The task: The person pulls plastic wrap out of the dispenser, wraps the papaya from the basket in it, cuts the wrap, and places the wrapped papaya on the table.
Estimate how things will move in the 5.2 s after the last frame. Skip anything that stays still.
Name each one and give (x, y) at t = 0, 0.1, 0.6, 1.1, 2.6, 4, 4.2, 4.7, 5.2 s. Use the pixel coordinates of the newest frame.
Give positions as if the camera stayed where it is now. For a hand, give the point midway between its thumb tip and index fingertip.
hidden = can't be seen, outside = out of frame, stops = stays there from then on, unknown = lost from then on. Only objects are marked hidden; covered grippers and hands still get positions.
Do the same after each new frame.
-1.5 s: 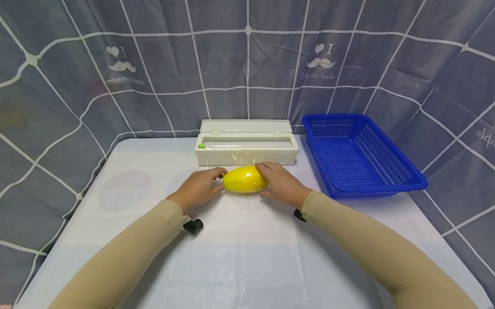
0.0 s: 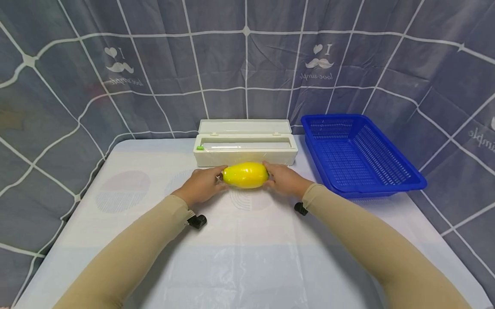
yellow papaya: (246, 175) (246, 173) (246, 168) stops
left hand: (227, 177) (227, 175) (226, 171) (227, 168) (228, 164) (226, 166) stops

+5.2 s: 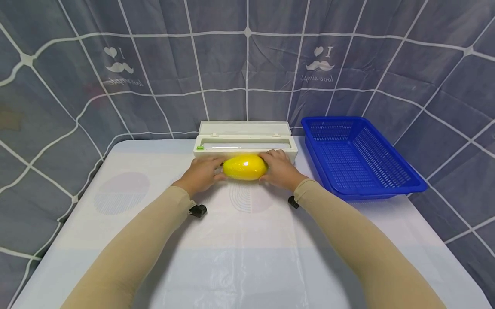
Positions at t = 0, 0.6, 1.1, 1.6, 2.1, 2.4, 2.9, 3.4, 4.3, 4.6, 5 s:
yellow papaya: (245, 167) (245, 169) (247, 172) (247, 173) (248, 172) (248, 172) (247, 172) (243, 173) (261, 170) stops
clear plastic wrap sheet: (245, 159) (245, 160) (245, 160) (245, 160) (245, 160) (245, 161) (244, 161) (241, 161) (270, 167) stops
left hand: (225, 167) (222, 172) (222, 172) (221, 170) (211, 157) (202, 147) stops
right hand: (256, 168) (255, 169) (255, 169) (255, 170) (255, 169) (255, 168) (252, 164) (242, 161) (199, 144) (196, 147) (197, 148)

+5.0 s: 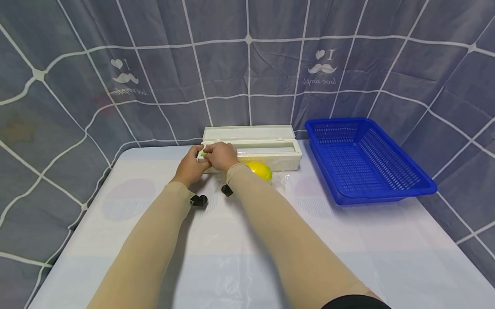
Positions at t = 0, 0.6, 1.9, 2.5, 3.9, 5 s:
green slide cutter: (204, 154) (205, 155) (226, 154) (232, 154) (249, 153) (269, 152)
right hand: (200, 153) (202, 154) (223, 153) (229, 153) (248, 153) (268, 153)

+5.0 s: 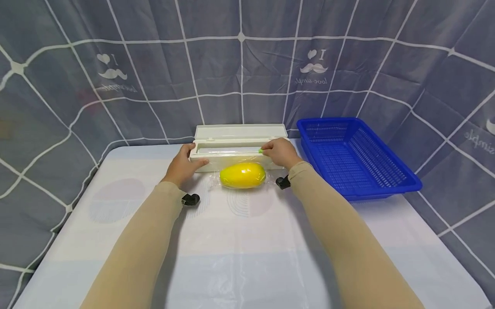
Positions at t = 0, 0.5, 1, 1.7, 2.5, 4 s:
green slide cutter: (261, 151) (271, 151) (281, 151) (285, 151) (290, 151) hidden
right hand: (261, 151) (270, 150) (280, 150) (288, 151) (294, 152) (273, 152)

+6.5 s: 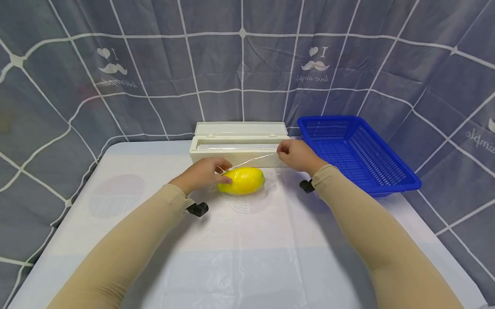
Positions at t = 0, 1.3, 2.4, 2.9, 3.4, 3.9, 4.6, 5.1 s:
clear plastic wrap sheet: (247, 167) (242, 171) (243, 172) (245, 174) (244, 176) stops
right hand: (276, 155) (248, 163) (253, 171) (255, 171) (252, 172) (255, 178) stops

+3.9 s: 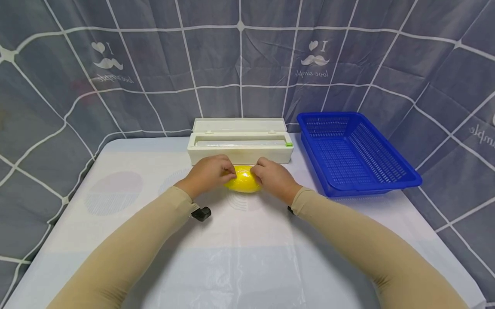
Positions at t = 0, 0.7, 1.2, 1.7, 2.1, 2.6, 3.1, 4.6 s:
left hand: (232, 177) (234, 178) (229, 178) (224, 180) (225, 178) (224, 177) (224, 176) (222, 183)

